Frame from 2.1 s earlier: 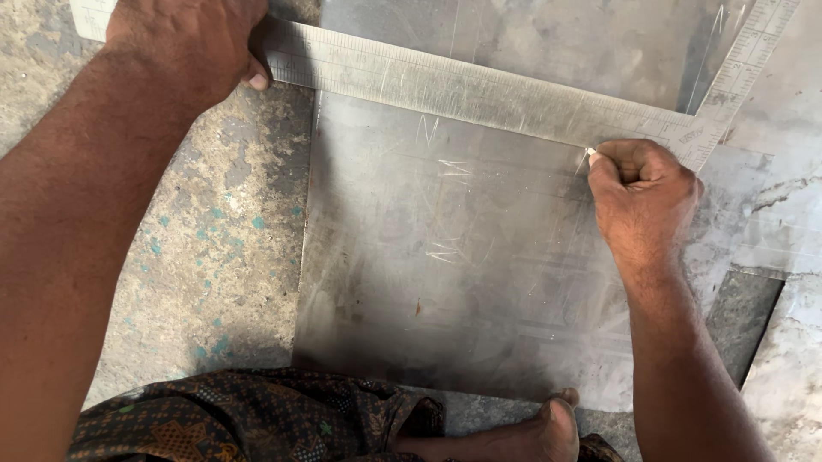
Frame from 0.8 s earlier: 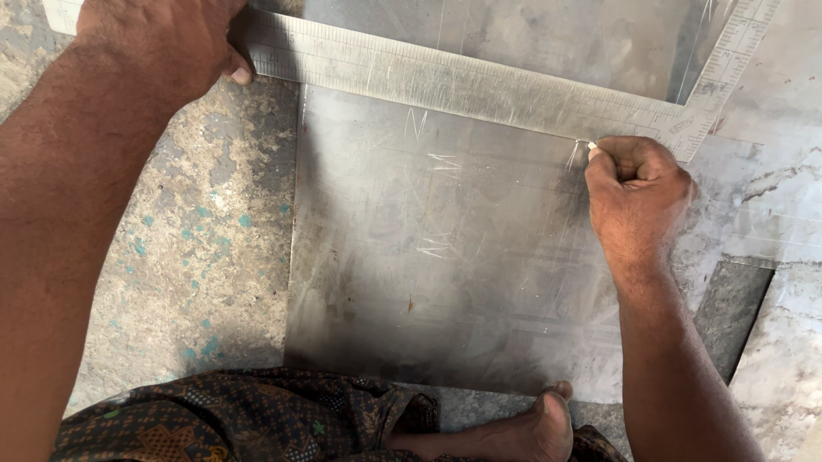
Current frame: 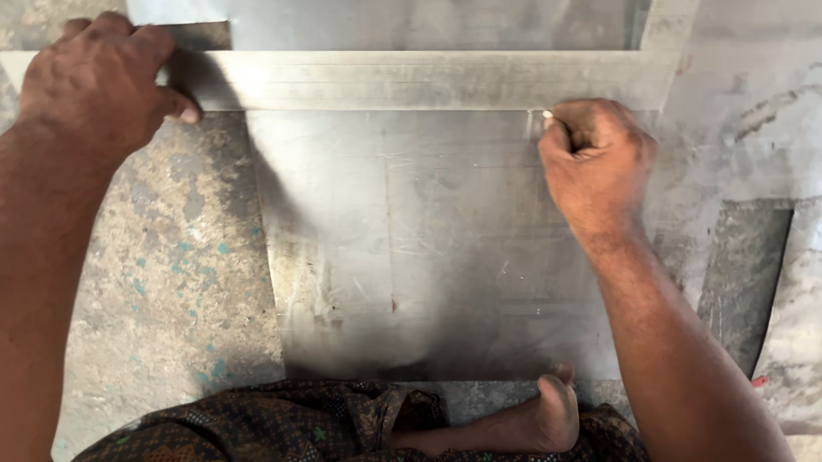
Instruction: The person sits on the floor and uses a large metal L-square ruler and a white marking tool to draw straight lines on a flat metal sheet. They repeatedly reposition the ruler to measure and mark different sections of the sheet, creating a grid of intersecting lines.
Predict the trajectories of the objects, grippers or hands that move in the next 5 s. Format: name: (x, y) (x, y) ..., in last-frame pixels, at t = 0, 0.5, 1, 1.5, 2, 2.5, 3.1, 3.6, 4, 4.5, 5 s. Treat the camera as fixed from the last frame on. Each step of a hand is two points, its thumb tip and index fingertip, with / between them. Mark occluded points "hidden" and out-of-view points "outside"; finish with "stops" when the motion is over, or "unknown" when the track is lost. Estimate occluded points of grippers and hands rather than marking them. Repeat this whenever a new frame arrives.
large metal L-square ruler: (424, 81) (422, 79) (400, 81) (388, 198) (365, 416) outside (512, 363) (541, 353) (550, 352) (545, 372) (582, 361)
small white chalk piece: (547, 115) (543, 115) (538, 118) (641, 212) (714, 445) outside outside (740, 356) (740, 371) (740, 389) outside
right hand: (557, 125)/(556, 122) (555, 120)/(550, 128) (556, 129)/(548, 129) (664, 226)/(668, 214) outside outside (760, 423)/(760, 395) (742, 366)/(733, 353) (744, 380)/(736, 362) (745, 396)/(735, 380) outside

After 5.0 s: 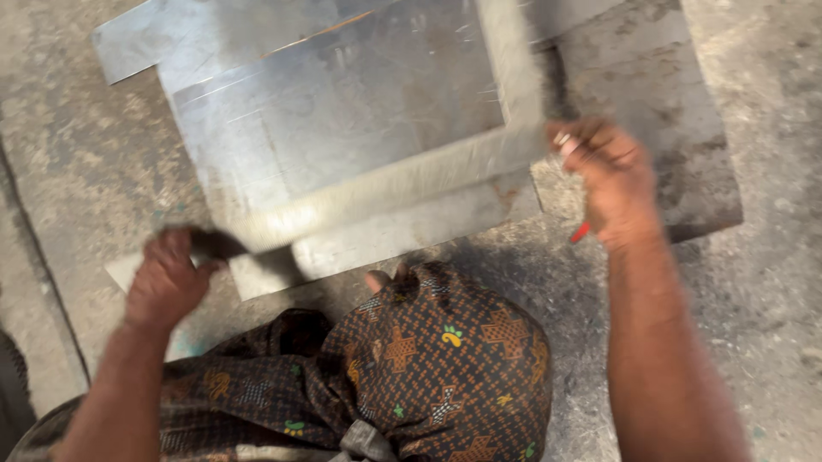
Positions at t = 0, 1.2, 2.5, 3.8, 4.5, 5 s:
large metal L-square ruler: (392, 184) (400, 179) (395, 186) (394, 188) (380, 190) (377, 191)
small white chalk piece: (561, 139) (545, 133) (533, 226) (512, 160) (519, 174) (512, 164)
left hand: (222, 263)/(181, 230) (248, 253)/(222, 224) (249, 255)/(226, 229) (246, 255)/(230, 228) stops
right hand: (563, 146)/(569, 146) (547, 136)/(542, 127) (535, 229)/(538, 224) (519, 165)/(519, 158) (531, 179)/(523, 177) (523, 173)/(519, 168)

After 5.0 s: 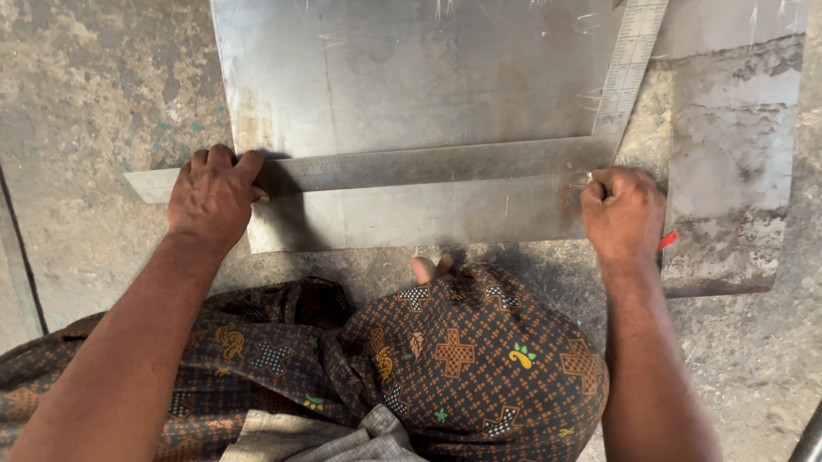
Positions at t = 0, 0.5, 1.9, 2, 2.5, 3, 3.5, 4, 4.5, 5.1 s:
large metal L-square ruler: (430, 164) (432, 163) (429, 161) (428, 162) (395, 168) (365, 177) (391, 168) (450, 160) (444, 158) (405, 163)
small white chalk piece: (590, 177) (618, 142) (576, 203) (580, 203) (530, 197) (334, 207) (298, 238) (306, 229) (313, 221) (318, 194)
left hand: (265, 199)/(251, 164) (256, 197)/(249, 161) (241, 194)/(235, 153) (244, 198)/(236, 155) (239, 193)/(234, 159) (231, 186)/(234, 156) (237, 174)/(239, 152) (250, 194)/(236, 156) (248, 195)/(231, 154) (229, 177)/(231, 149)
right hand: (599, 190)/(596, 184) (615, 149)/(621, 139) (530, 205)/(530, 197) (530, 206)/(531, 196) (530, 195)/(536, 194) (336, 207)/(343, 201) (306, 241)/(307, 230) (267, 284)/(258, 268) (289, 262)/(279, 235) (323, 200)/(324, 192)

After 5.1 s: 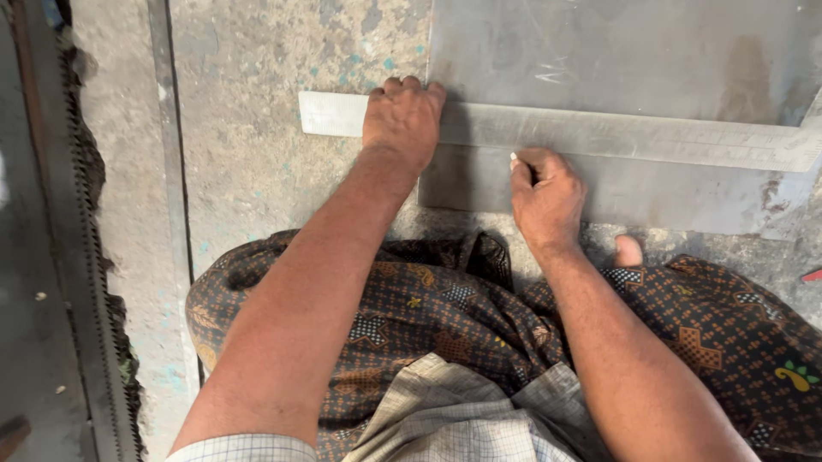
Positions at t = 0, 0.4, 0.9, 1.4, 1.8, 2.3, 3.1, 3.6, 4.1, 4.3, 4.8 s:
large metal L-square ruler: (623, 136) (611, 136) (607, 137) (601, 138) (599, 137) (596, 138) (590, 136) (603, 140) (605, 133) (611, 134) (602, 143)
small white chalk piece: (514, 157) (513, 152) (514, 151) (513, 153) (512, 152) (500, 150) (504, 150) (506, 178) outside (803, 213) (789, 177)
left hand: (414, 125)/(420, 96) (418, 125)/(419, 101) (420, 130)/(421, 99) (424, 130)/(423, 101) (424, 136)/(423, 101) (424, 135)/(424, 101) (425, 131)/(423, 99) (423, 131)/(424, 101) (427, 142)/(422, 104) stops
right hand: (519, 164)/(521, 155) (517, 160)/(519, 154) (517, 161)/(520, 163) (521, 161)/(519, 159) (521, 160)/(519, 159) (506, 154)/(505, 151) (514, 158)/(509, 154) (522, 177)/(516, 172) outside (819, 224)/(819, 207) (793, 184)/(799, 176)

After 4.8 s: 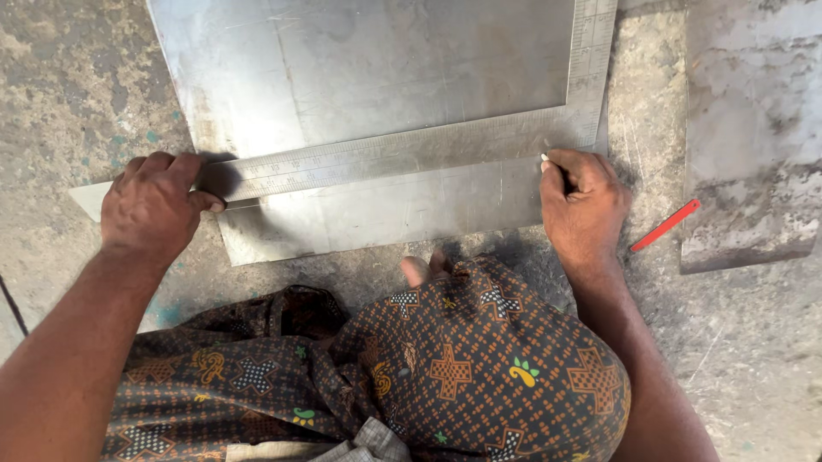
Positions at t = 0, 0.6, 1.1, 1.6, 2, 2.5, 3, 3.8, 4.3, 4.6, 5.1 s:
large metal L-square ruler: (411, 150) (402, 151) (399, 156) (395, 153) (393, 153) (392, 153) (395, 153) (391, 153) (383, 156) (332, 170) (327, 167)
small white chalk piece: (545, 158) (538, 156) (532, 163) (526, 158) (525, 158) (529, 169) (524, 159) (537, 157) (588, 102) (549, 116) (538, 117)
left hand: (216, 205)/(195, 169) (217, 205)/(190, 174) (219, 207)/(192, 167) (221, 206)/(196, 168) (221, 207)/(195, 167) (218, 206)/(197, 166) (219, 204)/(196, 166) (219, 207)/(196, 166) (215, 208)/(192, 169) (211, 212)/(174, 158) (214, 210)/(183, 164)
right hand: (550, 165)/(552, 156) (545, 162)/(546, 159) (546, 168)/(540, 162) (534, 166)/(533, 164) (534, 165)/(533, 161) (544, 177)/(537, 172) (537, 169)/(532, 170) (549, 167)/(544, 164) (594, 105)/(596, 103) (560, 115)/(563, 113) (548, 120)/(550, 113)

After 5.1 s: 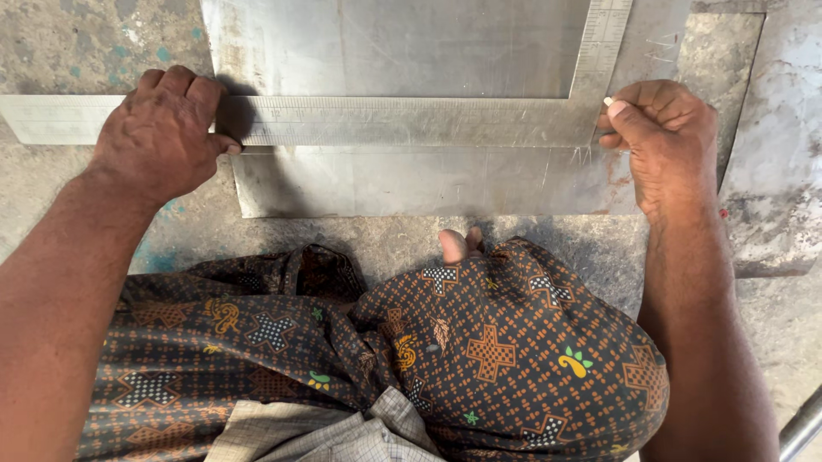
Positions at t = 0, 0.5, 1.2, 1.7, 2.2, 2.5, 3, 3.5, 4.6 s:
large metal L-square ruler: (372, 121) (381, 121) (382, 117) (381, 117) (381, 116) (377, 118) (377, 119) (377, 118) (348, 128)
small white chalk piece: (609, 101) (501, 157) (490, 149) (496, 185) (497, 150) (522, 149) (507, 148) (511, 151) (531, 197)
thin red scribing blade: (723, 213) (723, 213) (723, 213) (723, 213) (723, 213) (723, 213) (723, 213) (723, 213) (704, 238)
left hand: (234, 149)/(203, 92) (234, 150)/(209, 91) (243, 141)/(218, 90) (249, 139)/(226, 83) (249, 139)/(226, 84) (248, 139)/(226, 85) (246, 140)/(226, 80) (246, 141)/(227, 82) (235, 172)/(195, 111)
right hand: (619, 106)/(622, 99) (508, 161)/(509, 148) (494, 154)/(493, 152) (498, 164)/(500, 165) (495, 154)/(495, 154) (520, 154)/(517, 153) (512, 155)/(508, 153) (514, 153)/(511, 149) (697, 260)/(686, 238)

